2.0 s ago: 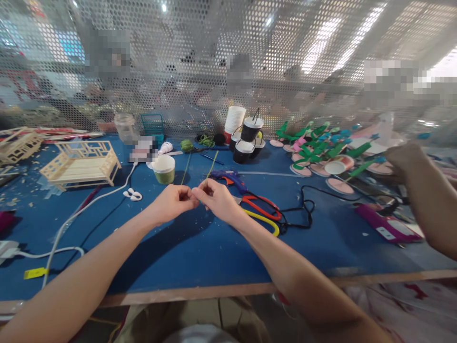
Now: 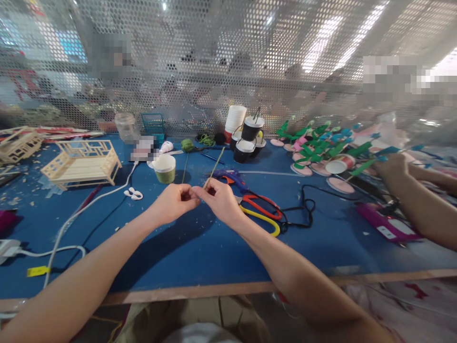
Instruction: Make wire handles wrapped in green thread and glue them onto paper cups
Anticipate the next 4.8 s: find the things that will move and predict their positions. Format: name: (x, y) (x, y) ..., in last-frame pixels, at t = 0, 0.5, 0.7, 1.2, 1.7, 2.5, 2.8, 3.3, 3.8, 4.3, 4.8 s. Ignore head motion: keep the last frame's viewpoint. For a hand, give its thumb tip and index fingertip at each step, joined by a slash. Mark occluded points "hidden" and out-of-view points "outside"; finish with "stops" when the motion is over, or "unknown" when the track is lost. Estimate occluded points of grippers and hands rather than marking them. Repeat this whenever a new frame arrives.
wire wrapped in green thread: (211, 174) (213, 174) (214, 175) (214, 175) (210, 173) (204, 166) (188, 159) (177, 171) (173, 167) (169, 169) (163, 168)
blue hot glue gun: (233, 177) (233, 177) (233, 177) (233, 177) (233, 177) (233, 177) (233, 177) (233, 177) (233, 177) (227, 175) (232, 159)
left hand: (202, 201)/(193, 204) (200, 200)/(196, 202) (200, 200)/(197, 202) (198, 199)/(194, 203) (202, 201)/(192, 204) (202, 197)/(195, 204) (197, 186)/(191, 191) (192, 181)/(189, 188) (192, 181)/(189, 181) (189, 179)/(186, 179) (182, 175)/(179, 175)
right hand: (194, 187)/(206, 196) (195, 187)/(201, 194) (195, 187)/(202, 194) (195, 187)/(204, 195) (194, 187)/(206, 196) (191, 187)/(200, 195) (193, 184)/(192, 193) (193, 187)/(196, 191) (191, 186)/(192, 191) (227, 175)/(229, 172) (230, 174)/(230, 170)

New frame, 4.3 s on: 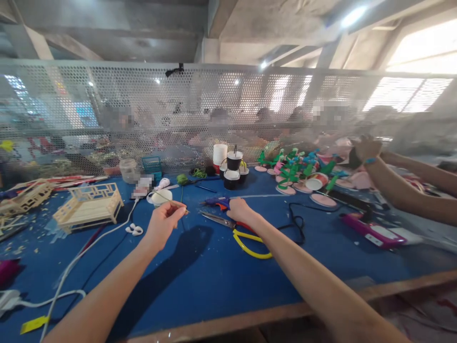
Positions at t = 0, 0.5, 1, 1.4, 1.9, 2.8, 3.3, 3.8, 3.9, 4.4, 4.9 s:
wire wrapped in green thread: (170, 201) (166, 201) (162, 202) (158, 204) stops
blue hot glue gun: (222, 203) (222, 188) (221, 198) (216, 206) stops
left hand: (186, 208)/(185, 208) (181, 205)/(179, 206) (178, 203)/(175, 205) (179, 204)/(175, 206) (181, 206)/(178, 208) stops
right hand: (222, 203)/(224, 200) (223, 201)/(223, 198) (218, 212)/(214, 214) (210, 218)/(210, 221) (209, 218)/(215, 228) (210, 218)/(220, 231) (211, 216)/(220, 230) (211, 217)/(217, 226) stops

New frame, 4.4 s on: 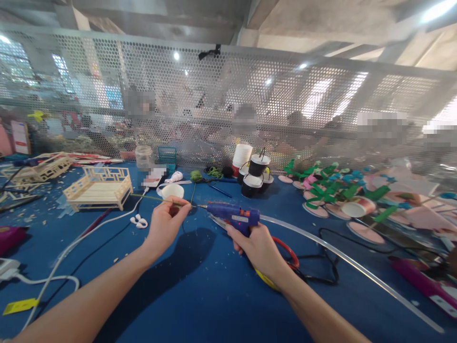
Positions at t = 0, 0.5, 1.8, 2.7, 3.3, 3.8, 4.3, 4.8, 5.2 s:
wire wrapped in green thread: (167, 200) (168, 201) (169, 199) (181, 204) (215, 251) (225, 235) (228, 223) (237, 216) (244, 217)
left hand: (191, 205)/(188, 207) (192, 206)/(190, 208) (190, 205)/(188, 206) (204, 222)/(200, 221) (217, 296)/(218, 301) (217, 265)/(214, 263) (217, 250)/(210, 254) (211, 232)/(209, 229) (218, 231)/(208, 226)
right hand: (226, 225)/(232, 240) (226, 225)/(230, 239) (230, 221)/(237, 228) (223, 209)/(221, 210) (216, 270)/(210, 263) (220, 248)/(220, 247) (213, 242)/(215, 239) (216, 224)/(222, 228) (223, 217)/(226, 221)

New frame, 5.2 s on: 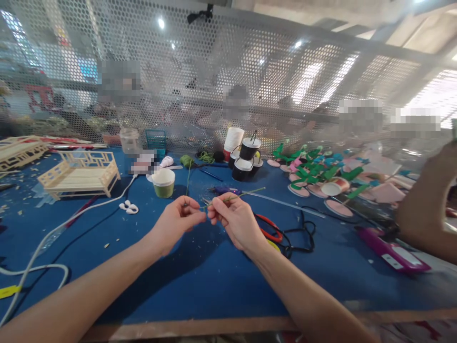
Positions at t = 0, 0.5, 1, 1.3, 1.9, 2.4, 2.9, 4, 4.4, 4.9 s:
left hand: (208, 213)/(198, 209) (202, 209)/(197, 215) (208, 214)/(203, 221) (204, 211)/(200, 216) (207, 215)/(202, 221) (201, 216)/(200, 221) (206, 213)/(202, 221) (206, 213)/(203, 219) (199, 215)/(200, 220) (209, 211)/(205, 219)

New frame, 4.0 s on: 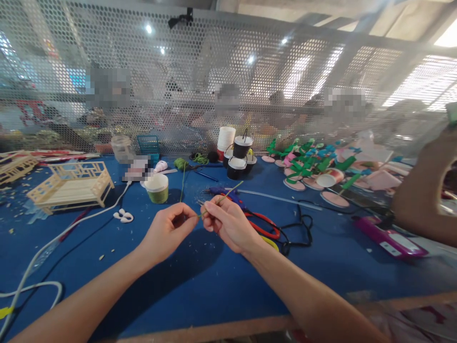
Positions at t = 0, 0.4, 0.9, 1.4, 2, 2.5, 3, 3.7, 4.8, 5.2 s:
wire wrapped in green thread: (222, 201) (225, 198) (225, 200) (217, 201) (222, 198) (221, 217) (219, 255) (198, 249) (192, 190) (189, 202)
left hand: (198, 218)/(196, 225) (192, 220)/(193, 226) (201, 216)/(197, 224) (203, 225)/(197, 225) (196, 220)/(195, 225) (198, 212)/(195, 218) (194, 211)/(196, 213) (193, 210)/(195, 213) (193, 206)/(192, 210) (185, 199)/(181, 203)
right hand: (206, 202)/(211, 207) (201, 208)/(206, 212) (209, 199)/(212, 207) (204, 208)/(208, 217) (198, 210)/(204, 216) (204, 215)/(203, 216) (198, 224)/(190, 224) (197, 213)/(193, 204) (199, 212)/(200, 220) (198, 212)/(196, 218)

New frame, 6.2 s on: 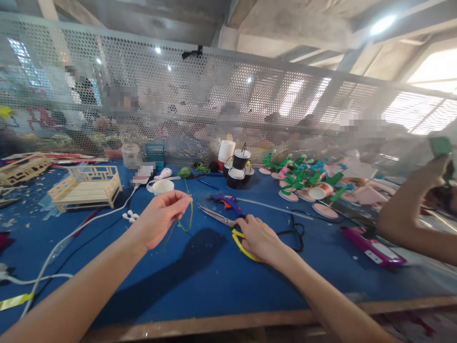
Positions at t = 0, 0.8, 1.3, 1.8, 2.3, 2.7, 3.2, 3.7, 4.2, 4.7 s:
wire wrapped in green thread: (174, 221) (178, 205) (170, 190) (172, 190) (181, 198) (182, 199) (189, 203) (200, 216) stops
scissors with red and yellow handles: (242, 231) (246, 223) (221, 244) (211, 253) (204, 244) (205, 246) (229, 245) (234, 255) stops
left hand: (191, 200)/(188, 204) (188, 201)/(186, 204) (176, 191)/(175, 193) (176, 192)/(175, 193) (185, 201)/(183, 202) (185, 201)/(184, 203) (195, 205)/(189, 208) (203, 216)/(200, 220) stops
right hand: (247, 239)/(237, 228) (235, 226)/(238, 230) (234, 235)/(209, 238) (223, 237)/(195, 245) (204, 228)/(190, 236) (203, 229)/(191, 240) (229, 247)/(225, 229) (199, 215)/(202, 224) (202, 217)/(205, 224) (201, 218)/(204, 225)

